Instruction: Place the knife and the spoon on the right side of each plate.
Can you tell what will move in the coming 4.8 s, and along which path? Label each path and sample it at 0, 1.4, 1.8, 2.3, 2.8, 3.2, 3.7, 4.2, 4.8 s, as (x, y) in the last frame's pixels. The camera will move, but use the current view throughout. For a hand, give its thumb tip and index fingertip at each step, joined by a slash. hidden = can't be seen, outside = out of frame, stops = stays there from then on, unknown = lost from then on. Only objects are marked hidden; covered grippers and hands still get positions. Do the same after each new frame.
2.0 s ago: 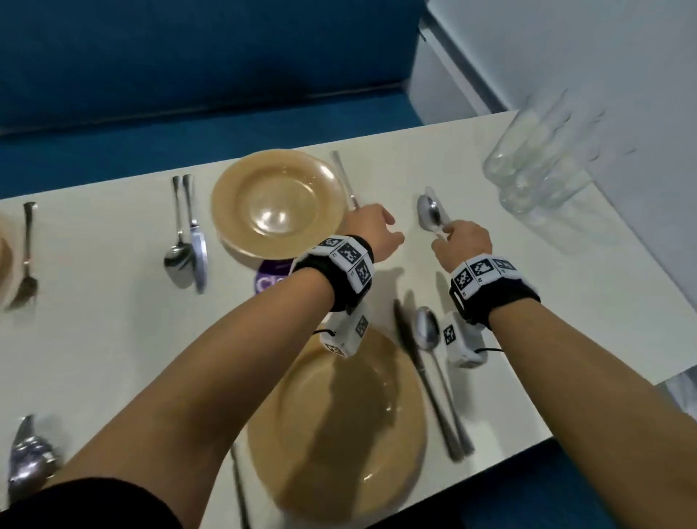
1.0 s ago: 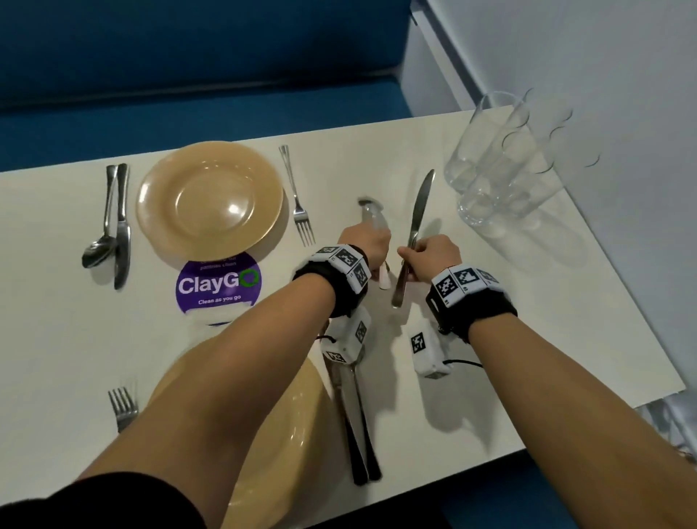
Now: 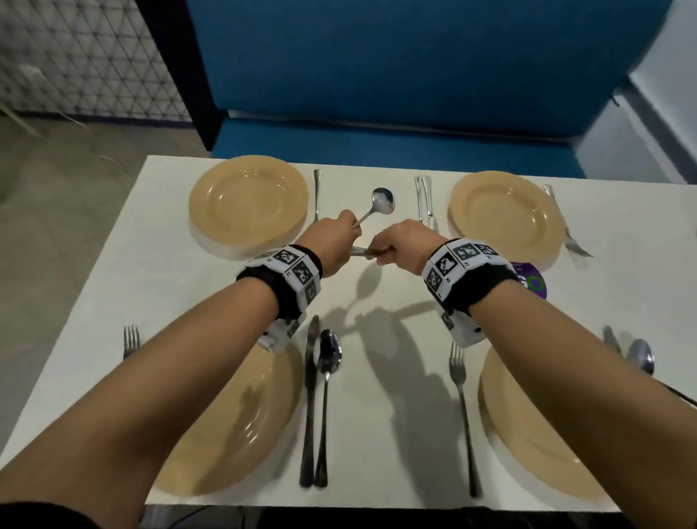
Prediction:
metal spoon: (364, 217) (90, 186) (59, 167) (71, 185) (121, 210) (132, 208) (138, 190) stops
metal table knife: (368, 252) (163, 242) (162, 238) (162, 238) (155, 218) (157, 214) (163, 199) (155, 198) (154, 200)
left hand: (350, 233)/(348, 230) (122, 201)/(135, 205) (109, 176)/(99, 170) (113, 177)/(117, 185) (165, 205)/(152, 206) (161, 216)/(165, 204) (170, 194)/(172, 184) (171, 197)/(175, 185) (170, 201)/(175, 189)
right hand: (379, 256)/(373, 255) (130, 193)/(128, 181) (133, 172)/(135, 175) (157, 200)/(157, 200) (165, 208)/(171, 207) (173, 203)/(176, 204) (181, 188)/(186, 187) (178, 191)/(178, 195) (180, 192)/(184, 194)

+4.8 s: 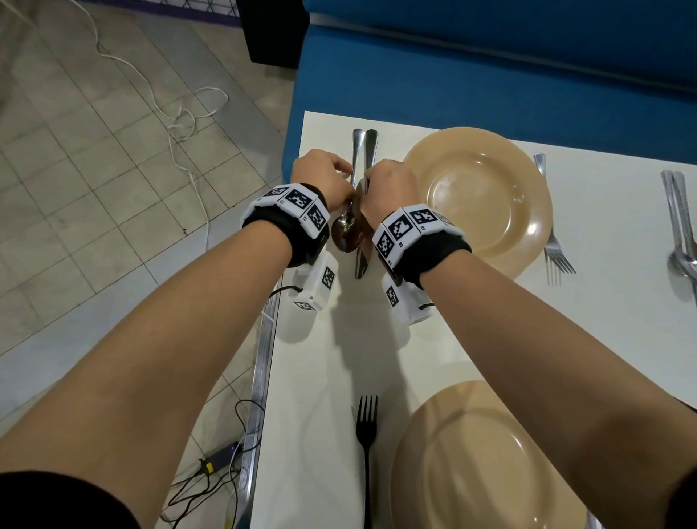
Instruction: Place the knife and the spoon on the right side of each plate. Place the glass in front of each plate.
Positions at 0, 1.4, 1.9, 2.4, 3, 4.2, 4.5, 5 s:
metal spoon: (353, 191) (368, 200) stops
clear drinking glass: hidden hidden outside outside outside (573, 332) (469, 314) (450, 308)
clear drinking glass: hidden hidden outside outside outside outside (621, 347) (594, 347)
left hand: (354, 192)/(354, 170) outside outside outside outside (562, 323)/(500, 267) (477, 312)/(420, 263) (459, 313)/(402, 257)
right hand: (373, 182)/(369, 182) outside outside outside outside (630, 349)/(684, 294) (562, 353)/(614, 301) (543, 357)/(592, 298)

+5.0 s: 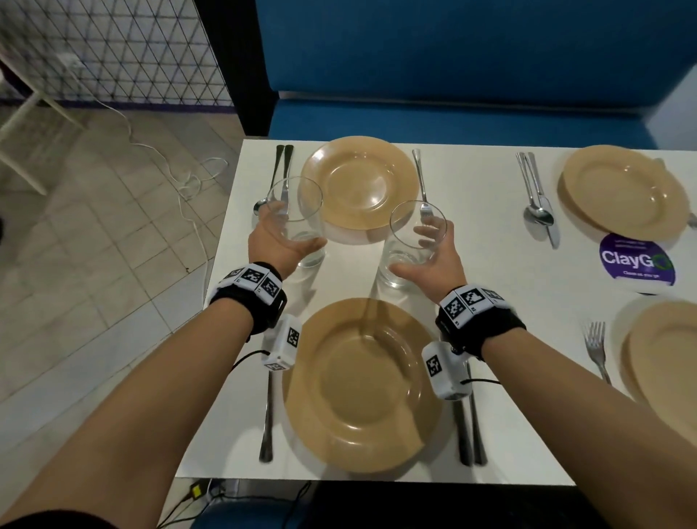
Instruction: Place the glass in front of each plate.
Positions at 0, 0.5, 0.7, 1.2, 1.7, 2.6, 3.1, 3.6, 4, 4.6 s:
clear drinking glass: (409, 244) (417, 260) (421, 264) stops
left hand: (325, 238)/(287, 207) (323, 232)/(289, 201) (323, 232)/(288, 200) (317, 227)/(285, 195) (316, 229)/(282, 197) (316, 225)/(279, 192) (315, 225)/(276, 194) (341, 270)/(314, 270) (612, 208)/(589, 199) outside
right hand: (390, 266)/(420, 221) (404, 284)/(420, 238) (408, 287)/(423, 241) (404, 286)/(425, 238) (408, 287)/(427, 239) (411, 289)/(431, 241) (409, 288)/(430, 242) (426, 292)/(452, 232) (600, 238)/(623, 191) outside

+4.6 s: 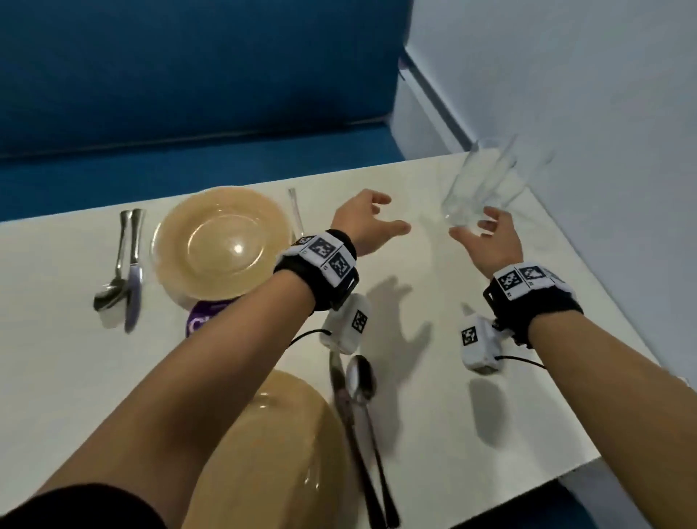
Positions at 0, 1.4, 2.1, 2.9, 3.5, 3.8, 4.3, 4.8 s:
clear drinking glass: (474, 183) (216, 250) (182, 289) (174, 282) (170, 280) stops
clear drinking glass: (512, 183) (328, 247) (293, 306) (295, 319) (296, 318) (305, 319) (302, 325) (303, 327)
left hand: (409, 221)/(386, 199) (239, 270)/(200, 234) (178, 316)/(134, 273) (169, 313)/(128, 278) (163, 310)/(121, 275) (163, 311)/(119, 276) stops
right hand: (451, 226)/(483, 209) (308, 275)/(333, 227) (273, 334)/(307, 285) (277, 344)/(309, 292) (280, 341)/(310, 292) (288, 342)/(321, 292) (291, 349)/(320, 299) (290, 350)/(318, 299)

